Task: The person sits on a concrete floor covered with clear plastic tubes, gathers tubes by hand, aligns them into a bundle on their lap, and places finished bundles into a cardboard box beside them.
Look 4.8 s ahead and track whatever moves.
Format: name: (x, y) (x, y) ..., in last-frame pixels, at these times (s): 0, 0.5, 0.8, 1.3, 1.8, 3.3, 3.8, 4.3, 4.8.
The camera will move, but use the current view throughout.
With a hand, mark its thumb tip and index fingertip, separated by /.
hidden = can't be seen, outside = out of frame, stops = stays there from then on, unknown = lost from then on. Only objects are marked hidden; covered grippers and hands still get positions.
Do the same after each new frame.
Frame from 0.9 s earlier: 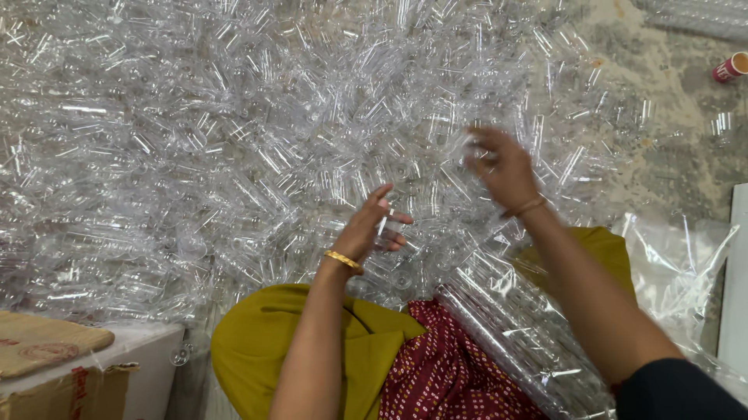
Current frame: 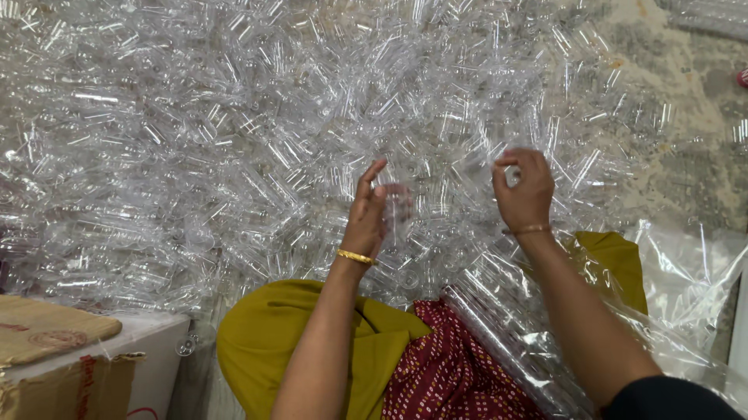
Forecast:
stack of clear plastic tubes: (395, 204) (388, 190) (399, 189) (411, 205) (389, 182) (399, 163) (408, 167) (437, 182) (456, 122)
short clear plastic tube: (511, 175) (418, 226) (425, 221) hidden hidden hidden hidden hidden hidden
left hand: (380, 186)/(378, 164) (375, 182)/(358, 158) (400, 194)/(368, 151) (422, 218)/(391, 157) (397, 207)/(374, 153) (388, 195)/(372, 159) (379, 197)/(369, 162) (383, 206)/(386, 172) (426, 205)/(415, 168)
right hand: (493, 169)/(496, 166) (424, 216)/(421, 223) (431, 211)/(430, 209) (426, 218)/(421, 220) (463, 198)/(454, 163) (515, 125)/(534, 95) (515, 145)/(520, 118) (524, 165)/(495, 169) (443, 200)/(442, 173)

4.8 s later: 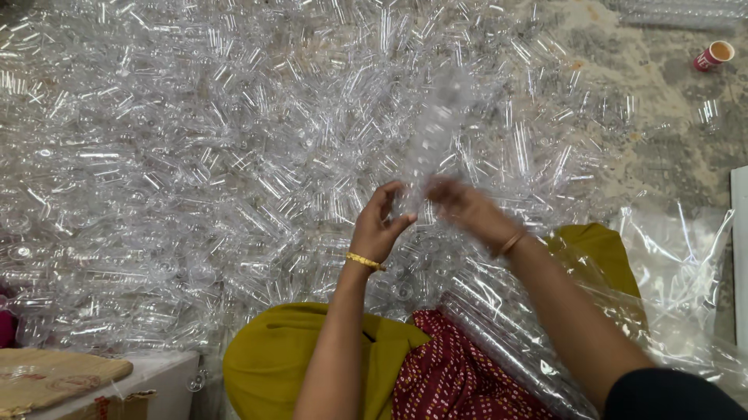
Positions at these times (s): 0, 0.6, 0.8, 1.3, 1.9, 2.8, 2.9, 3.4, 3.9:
stack of clear plastic tubes: (434, 138) (401, 156) (398, 174) (398, 190) (400, 200) (402, 202) (385, 180) (453, 133) (433, 169)
left hand: (416, 219)/(402, 185) (401, 215)/(400, 193) (388, 204)/(391, 187) (387, 197)/(393, 183) (397, 199)/(395, 183) (404, 207)/(389, 185) (396, 206)/(380, 183) (403, 237)/(396, 195) (414, 249)/(407, 193)
right hand: (431, 212)/(428, 187) (417, 254)/(424, 221) (416, 260)/(423, 226) (418, 271)/(419, 229) (421, 286)/(418, 210) (427, 283)/(425, 209) (432, 293)/(422, 220) (443, 150)/(522, 65) (432, 182)/(465, 116)

